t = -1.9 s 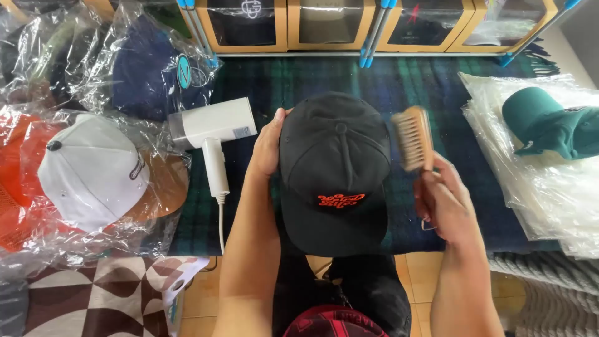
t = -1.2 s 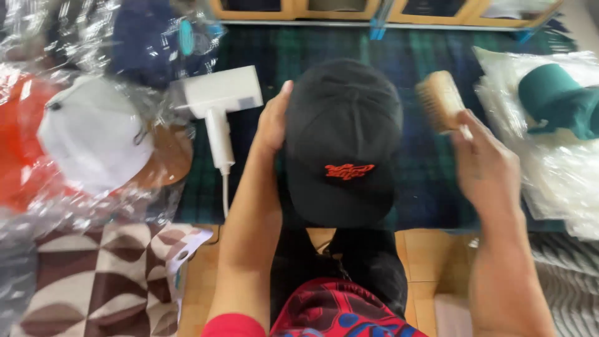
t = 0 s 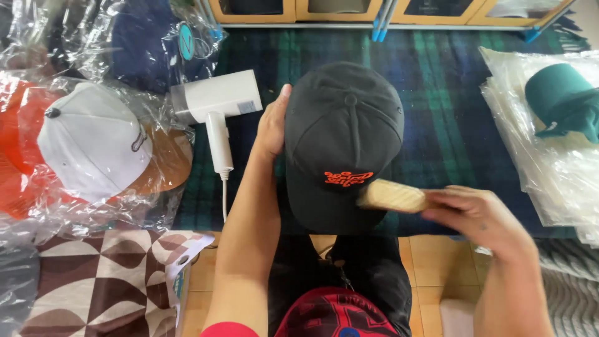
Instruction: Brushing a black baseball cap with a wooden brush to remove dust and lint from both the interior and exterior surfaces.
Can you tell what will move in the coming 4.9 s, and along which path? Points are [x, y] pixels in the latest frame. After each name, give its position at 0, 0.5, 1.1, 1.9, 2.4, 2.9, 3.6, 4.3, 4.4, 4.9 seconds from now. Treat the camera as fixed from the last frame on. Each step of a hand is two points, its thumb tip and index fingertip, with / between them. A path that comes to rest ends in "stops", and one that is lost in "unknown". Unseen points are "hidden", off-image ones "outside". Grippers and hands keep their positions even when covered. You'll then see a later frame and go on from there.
wooden brush: [408, 198] [386, 187] [407, 130] [428, 91] [422, 94] [413, 101] [399, 114] [405, 133] [451, 113] [414, 186]
left hand: [287, 85]/[309, 109] [286, 86]/[303, 116] [289, 87]/[307, 112] [284, 84]/[301, 83] [294, 87]/[316, 94] [290, 85]/[319, 96] [288, 90]/[317, 99] [286, 89]/[317, 99] [288, 89]/[316, 102] [287, 86]/[318, 95]
right hand: [428, 218]/[422, 202] [406, 188]/[412, 181] [425, 156]/[434, 137] [430, 112]/[413, 123] [418, 116]/[410, 127] [416, 144]/[406, 131] [422, 141]/[418, 132] [415, 162]/[434, 143] [455, 137]/[467, 135] [425, 200]/[426, 180]

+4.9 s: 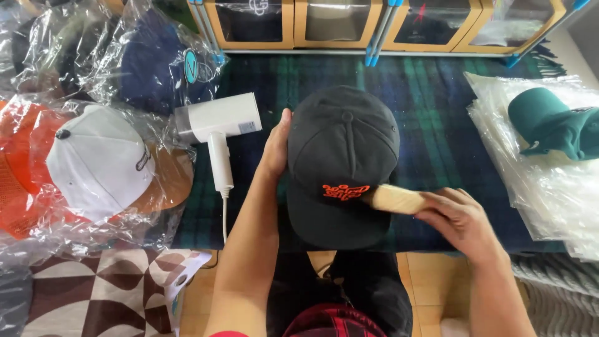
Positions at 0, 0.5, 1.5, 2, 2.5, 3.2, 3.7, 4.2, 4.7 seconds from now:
black baseball cap with orange lettering: [343, 167] [343, 168] [347, 168] [343, 171] [339, 182] [341, 180] [343, 172] stops
wooden brush: [408, 202] [390, 99] [427, 99] [347, 84] [379, 100] [359, 89] [274, 114] [271, 166] [267, 182]
left hand: [287, 109]/[315, 117] [289, 112]/[312, 113] [278, 101]/[298, 108] [325, 109]/[328, 100] [366, 93]/[367, 76] [342, 90]/[343, 69] [264, 123]/[265, 109] [264, 178]/[261, 160] [259, 191]/[257, 173]
right hand: [419, 216]/[419, 197] [409, 113]/[405, 116] [415, 142]/[439, 124] [396, 93]/[389, 97] [375, 109]/[367, 114] [373, 116]/[366, 120] [373, 116]/[366, 121] stops

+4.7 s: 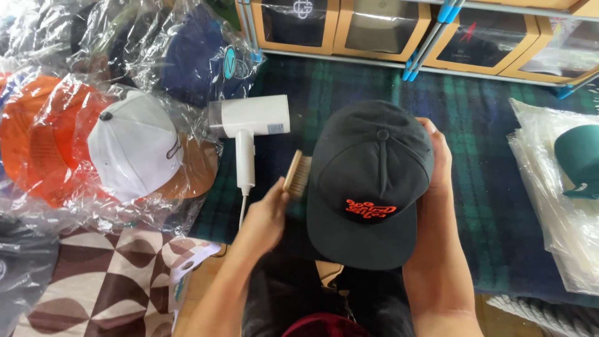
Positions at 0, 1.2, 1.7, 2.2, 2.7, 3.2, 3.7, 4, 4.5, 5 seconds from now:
black baseball cap with orange lettering: [370, 184] [371, 182] [373, 180] [367, 180] [369, 180] [373, 178] [376, 176] [378, 180] stops
wooden brush: [294, 182] [309, 135] [294, 157] [354, 78] [346, 83] [340, 87] [318, 141] [333, 179] [281, 177] [306, 206]
left hand: [285, 190]/[284, 172] [295, 162]/[297, 135] [286, 183]/[286, 156] [339, 91]/[342, 84] [354, 106]/[341, 114] [322, 94]/[327, 98] [301, 174]/[302, 152] [312, 204]/[303, 172] [298, 209]/[286, 196] [322, 243]/[327, 230]
right hand: [412, 133]/[404, 139] [420, 132]/[412, 137] [420, 130]/[413, 136] [427, 130]/[420, 135] [428, 124]/[425, 133] [444, 131]/[422, 105] [439, 131]/[416, 109] [438, 133]/[416, 111] [426, 197]/[418, 200] [337, 256]/[337, 213]

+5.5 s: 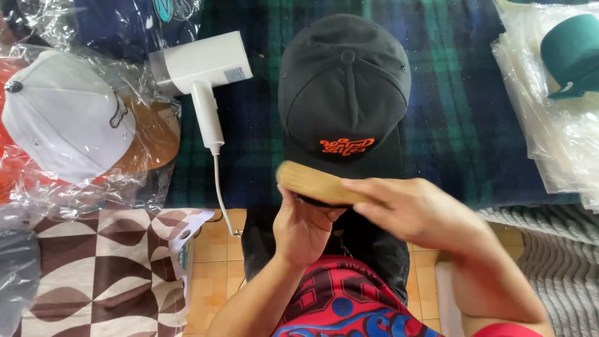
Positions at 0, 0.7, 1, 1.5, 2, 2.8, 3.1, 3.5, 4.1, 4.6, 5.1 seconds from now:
black baseball cap with orange lettering: [343, 110] [342, 109] [341, 120] [344, 116] [342, 120] [344, 120] [337, 125] [338, 123] [341, 122] [344, 121] [346, 110]
wooden brush: [335, 189] [334, 178] [473, 148] [479, 5] outside outside outside outside [472, 59] [462, 63] [462, 63]
left hand: [280, 187]/[313, 172] [273, 184]/[306, 161] [304, 181]/[303, 165] [280, 55]/[281, 35] [277, 42]/[305, 48] [274, 41]/[309, 49] [271, 53]/[303, 52] [272, 61]/[302, 65] [278, 51]/[305, 74] [273, 59]/[286, 60] [279, 88]/[281, 71]
right hand: [364, 210]/[345, 188] [345, 196]/[338, 174] [477, 179]/[475, 171] [433, 90]/[421, 84] [424, 82]/[414, 79] [441, 28]/[433, 40] [409, 24]/[394, 35] [444, 84]/[428, 98] [456, 113]/[462, 102] [422, 103]/[420, 85] [412, 77]/[394, 61]

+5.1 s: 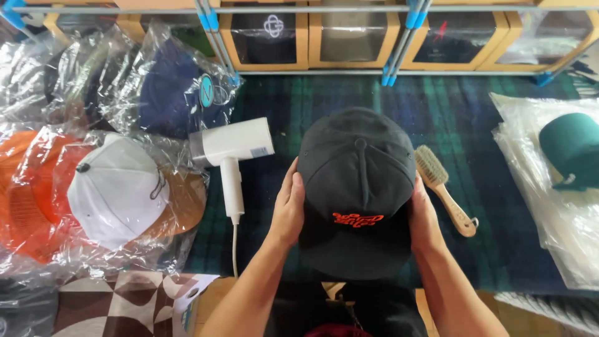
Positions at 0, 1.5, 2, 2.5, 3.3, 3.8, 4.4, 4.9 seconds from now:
black baseball cap with orange lettering: [357, 192] [368, 134] [358, 199] [357, 185] [352, 186] [355, 189] [358, 168] [363, 171]
wooden brush: [444, 189] [444, 189] [444, 189] [434, 177] [340, 159] [343, 158] [315, 225] [289, 223]
left hand: [297, 174]/[299, 156] [305, 142]/[308, 134] [305, 176]/[318, 182] [328, 212]/[334, 201] [341, 221]/[340, 206] [339, 226]/[339, 205] [338, 211]/[343, 195] [331, 210]/[327, 182]
right hand: [416, 172]/[400, 154] [463, 146]/[435, 106] [401, 171]/[416, 182] [455, 189]/[458, 177] [367, 161]/[376, 153] [370, 158]/[381, 149] [340, 209]/[343, 197] [332, 209]/[339, 191]

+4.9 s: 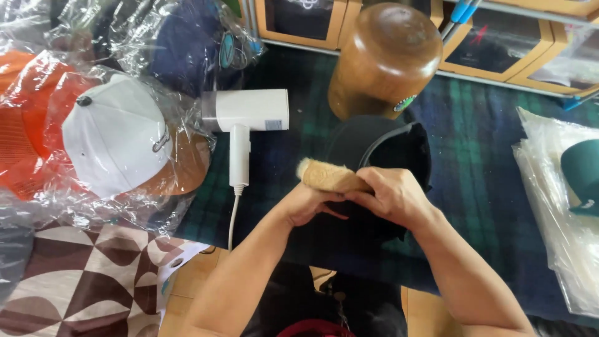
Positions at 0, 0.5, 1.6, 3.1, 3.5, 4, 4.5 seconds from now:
black baseball cap with orange lettering: [380, 164] [372, 180] [382, 161] [376, 168] [381, 162] [387, 161] [373, 170]
wooden brush: [341, 180] [401, 130] [331, 183] [364, 155] [331, 182] [344, 162] [387, 119]
left hand: [342, 198]/[340, 169] [349, 200]/[348, 176] [344, 196]/[346, 176] [346, 193]/[344, 175] [345, 195]/[347, 181] [354, 199]/[351, 186] [350, 195]/[350, 179]
right hand: [348, 195]/[359, 177] [388, 157]/[407, 160] [345, 191]/[363, 192] [368, 169]/[384, 169] [344, 191]/[362, 190] [348, 178]/[371, 181] [384, 147]/[404, 156]

